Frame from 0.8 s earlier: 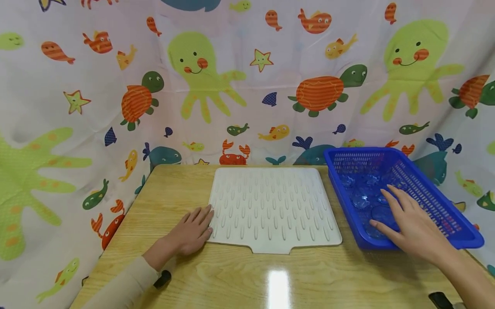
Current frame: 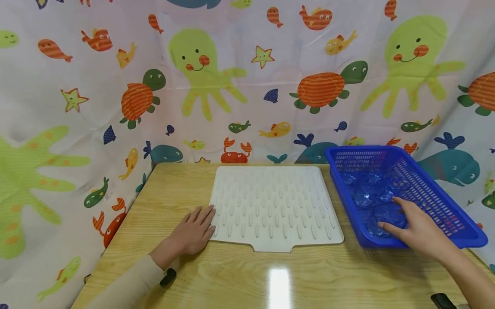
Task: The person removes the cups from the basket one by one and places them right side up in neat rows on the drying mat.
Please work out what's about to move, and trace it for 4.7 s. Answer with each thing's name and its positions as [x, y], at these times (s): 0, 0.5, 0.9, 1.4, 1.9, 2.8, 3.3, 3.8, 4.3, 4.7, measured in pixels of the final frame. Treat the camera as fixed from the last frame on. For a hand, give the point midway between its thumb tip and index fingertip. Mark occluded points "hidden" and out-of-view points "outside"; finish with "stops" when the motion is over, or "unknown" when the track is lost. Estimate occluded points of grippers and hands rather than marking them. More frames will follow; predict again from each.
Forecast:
clear blue-tinted plastic cup: [384, 221] [383, 220] [383, 221] [383, 221] [382, 222] [381, 221] [381, 217] [381, 208] [377, 204] [373, 199]
right hand: [385, 209] [386, 212] [385, 212] [386, 213] [386, 214] [385, 211] [387, 205] [385, 196] [382, 191] [378, 186]

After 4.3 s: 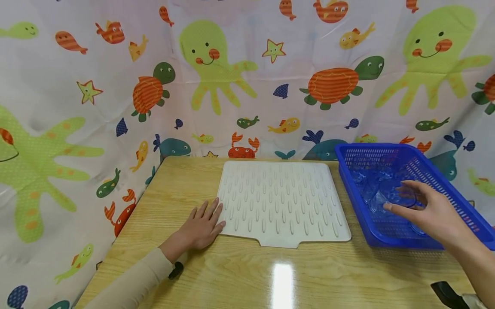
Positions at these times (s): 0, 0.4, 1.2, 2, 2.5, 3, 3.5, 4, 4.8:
clear blue-tinted plastic cup: [388, 201] [385, 195] [374, 185] [358, 169] [348, 163] [334, 158] [323, 157] [310, 154] [288, 153]
right hand: [392, 190] [388, 184] [377, 174] [359, 160] [347, 154] [333, 150] [322, 149] [309, 147] [288, 146]

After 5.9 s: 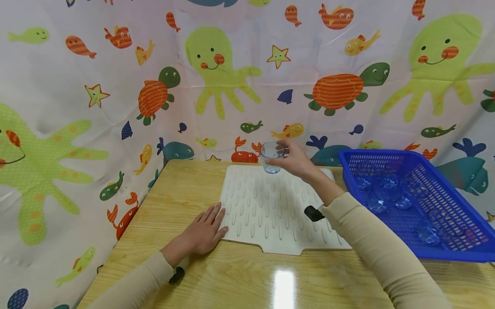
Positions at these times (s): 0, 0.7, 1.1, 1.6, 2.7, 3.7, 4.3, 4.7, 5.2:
clear blue-tinted plastic cup: [272, 158] [260, 166] [256, 167] [251, 170] stops
right hand: [273, 151] [261, 160] [257, 161] [253, 164] [257, 165] [268, 172] [274, 177] [278, 182] [291, 187]

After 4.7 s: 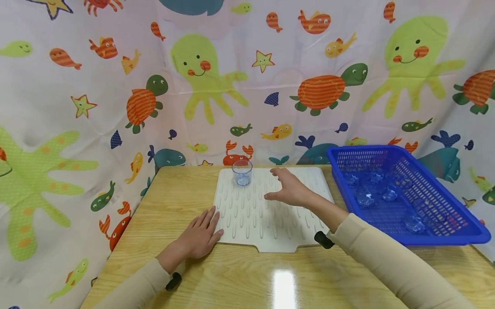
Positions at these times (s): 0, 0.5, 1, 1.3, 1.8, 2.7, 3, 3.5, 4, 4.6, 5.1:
right hand: [269, 182] [281, 186] [299, 192] [312, 194] [332, 196] [388, 190] [405, 194] [417, 199] [421, 203] [424, 208] [424, 212]

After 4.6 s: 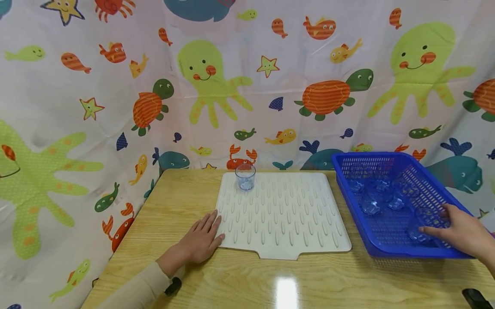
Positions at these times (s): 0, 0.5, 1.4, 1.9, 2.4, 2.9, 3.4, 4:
clear blue-tinted plastic cup: [425, 227] [425, 225] [424, 220] [431, 216] [428, 209] [412, 203] [401, 199] [382, 189]
right hand: [432, 217] [432, 222] [432, 210] [435, 206] [433, 198] [415, 193] [401, 190] [381, 181]

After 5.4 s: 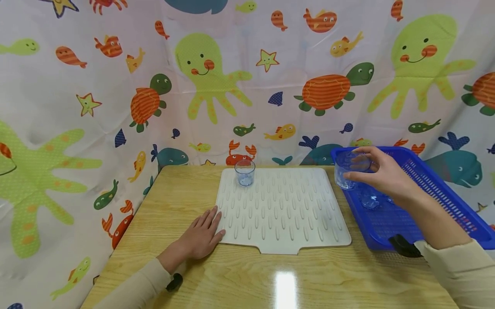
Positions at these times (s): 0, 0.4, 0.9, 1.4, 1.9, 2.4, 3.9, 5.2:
clear blue-tinted plastic cup: [351, 169] [340, 167] [326, 167] [312, 164] [299, 161] [288, 161] hidden [274, 174]
right hand: [349, 162] [339, 160] [324, 160] [311, 156] [299, 154] [288, 154] unknown

